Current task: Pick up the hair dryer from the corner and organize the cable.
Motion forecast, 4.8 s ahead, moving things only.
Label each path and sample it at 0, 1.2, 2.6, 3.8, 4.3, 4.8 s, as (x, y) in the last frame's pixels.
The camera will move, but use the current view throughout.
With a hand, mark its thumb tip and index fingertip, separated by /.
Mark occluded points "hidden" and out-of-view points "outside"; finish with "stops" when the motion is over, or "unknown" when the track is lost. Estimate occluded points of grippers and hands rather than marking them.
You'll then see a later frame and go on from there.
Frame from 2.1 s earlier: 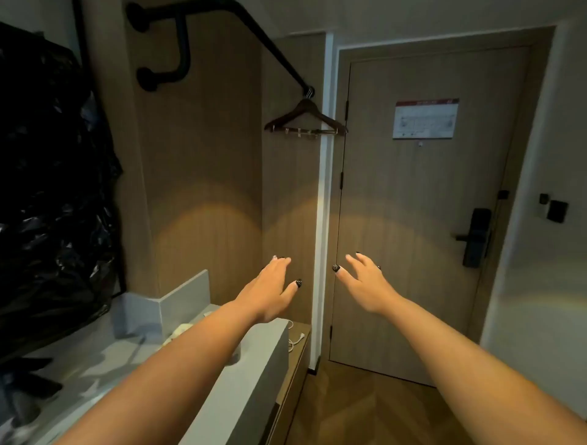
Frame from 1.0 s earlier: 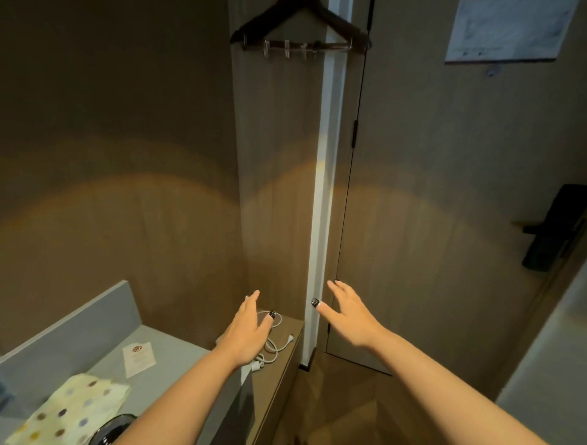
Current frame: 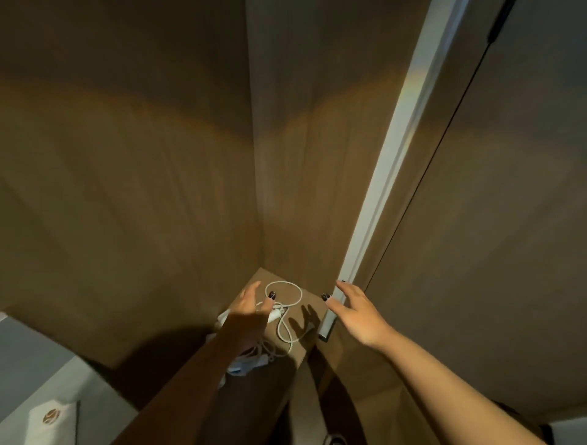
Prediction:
white hair dryer with cord: (226, 318) (240, 323) (246, 332) (238, 271) (201, 292) (241, 269)
left hand: (270, 297)/(259, 279) (264, 316)/(258, 305) (254, 300)/(249, 299) (248, 192)/(247, 211) (188, 196)/(196, 205) (201, 157)/(212, 179)
right hand: (325, 294)/(335, 276) (288, 298)/(284, 298) (293, 298)/(290, 299) (297, 191)/(318, 203) (313, 197)/(332, 227) (339, 208)/(358, 238)

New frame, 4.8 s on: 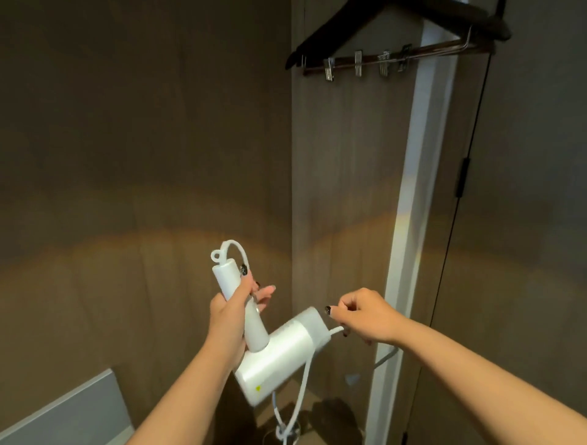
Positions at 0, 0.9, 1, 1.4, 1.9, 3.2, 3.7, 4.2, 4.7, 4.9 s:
white hair dryer with cord: (266, 347) (266, 381) (268, 392) (255, 394) (267, 403) (311, 421) (345, 401) (312, 366) (307, 379) (308, 396)
left hand: (252, 273)/(255, 285) (308, 340)/(286, 315) (315, 349)/(294, 326) (291, 330)/(282, 334) (307, 354)/(295, 344) (345, 365)/(333, 358) (389, 348)/(370, 337) (321, 284)/(318, 267) (322, 298)/(313, 295) (330, 316)/(324, 311)
right hand: (329, 307)/(342, 329) (325, 271)/(323, 278) (323, 257)/(321, 266) (322, 278)/(326, 276) (310, 296)/(318, 304) (411, 267)/(413, 278) (360, 357)/(350, 354) (384, 316)/(396, 330) (402, 263)/(394, 276) (391, 251)/(383, 262)

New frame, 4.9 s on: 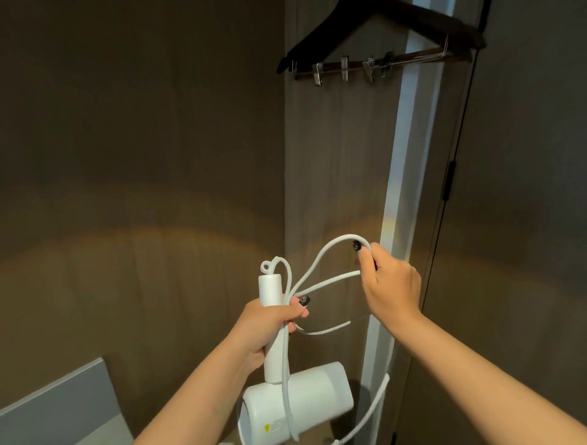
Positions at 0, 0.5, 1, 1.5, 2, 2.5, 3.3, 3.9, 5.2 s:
white hair dryer with cord: (280, 384) (271, 379) (259, 362) (256, 350) (259, 323) (267, 324) (266, 342) (317, 412) (284, 376)
left hand: (306, 310)/(301, 306) (281, 291)/(275, 300) (273, 281)/(266, 285) (289, 282)/(272, 275) (252, 261)/(242, 262) (253, 260)/(241, 260) (259, 290)/(249, 283) (347, 351)/(347, 334) (289, 309)/(284, 299)
right hand: (363, 248)/(359, 260) (313, 266)/(322, 267) (297, 282)/(312, 286) (282, 304)/(298, 308) (317, 304)/(318, 312) (366, 317)/(374, 323) (351, 339)/(352, 343) (329, 320)/(325, 322) (333, 321)/(322, 335)

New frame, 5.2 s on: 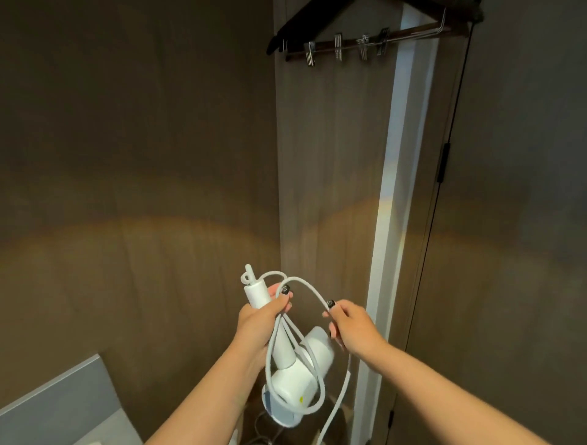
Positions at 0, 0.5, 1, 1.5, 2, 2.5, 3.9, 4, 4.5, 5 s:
white hair dryer with cord: (288, 363) (295, 349) (308, 346) (321, 349) (351, 330) (363, 353) hidden hidden hidden hidden
left hand: (290, 296)/(285, 287) (300, 281)/(290, 277) (325, 275)/(304, 267) (337, 274)/(335, 281) (335, 270)/(324, 269) (326, 291)/(322, 295) outside outside unknown
right hand: (335, 307)/(324, 321) (322, 297)/(315, 312) (319, 294)/(316, 310) (332, 296)/(326, 313) (381, 329)/(366, 312) (462, 393)/(454, 393) outside outside unknown

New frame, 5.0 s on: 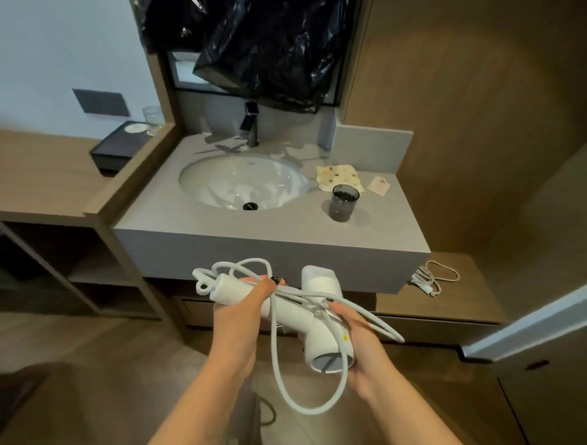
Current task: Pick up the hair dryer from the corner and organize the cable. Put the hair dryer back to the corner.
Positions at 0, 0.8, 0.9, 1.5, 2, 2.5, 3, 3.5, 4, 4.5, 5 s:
white hair dryer with cord: (305, 317) (129, 262) (111, 256) (82, 193) (50, 147) (47, 134) (64, 151) (79, 160) (82, 161) (75, 160) (59, 149)
left hand: (278, 284)/(272, 277) (27, 221)/(42, 219) (2, 214)/(18, 213) outside/(3, 143) outside outside (21, 115)/(29, 118) (37, 129)/(44, 134) (41, 131)/(44, 137) (29, 133)/(31, 139) (11, 122)/(21, 131)
right hand: (326, 305)/(316, 311) (95, 236)/(119, 246) (77, 229)/(102, 238) (65, 166)/(71, 175) (22, 115)/(33, 126) (14, 104)/(27, 114) (34, 120)/(53, 134) (51, 134)/(68, 137) (56, 140)/(72, 140) (48, 141)/(59, 141) (35, 140)/(44, 145)

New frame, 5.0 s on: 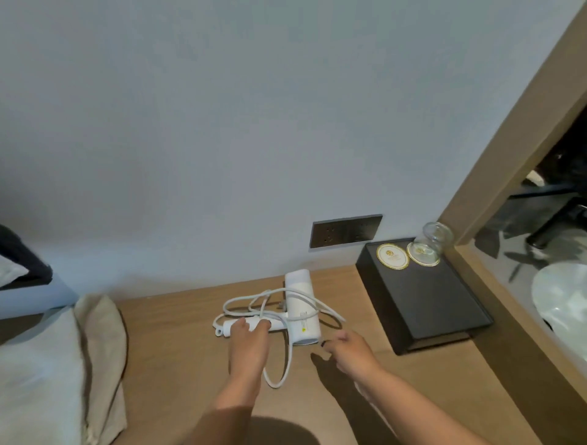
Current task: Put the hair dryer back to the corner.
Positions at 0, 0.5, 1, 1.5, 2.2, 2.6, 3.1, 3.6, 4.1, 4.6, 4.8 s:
left hand: (269, 322)/(257, 321) (394, 366)/(385, 333) outside outside outside outside outside outside outside outside outside
right hand: (322, 345)/(326, 343) (437, 380)/(440, 352) outside outside outside outside outside outside outside outside outside

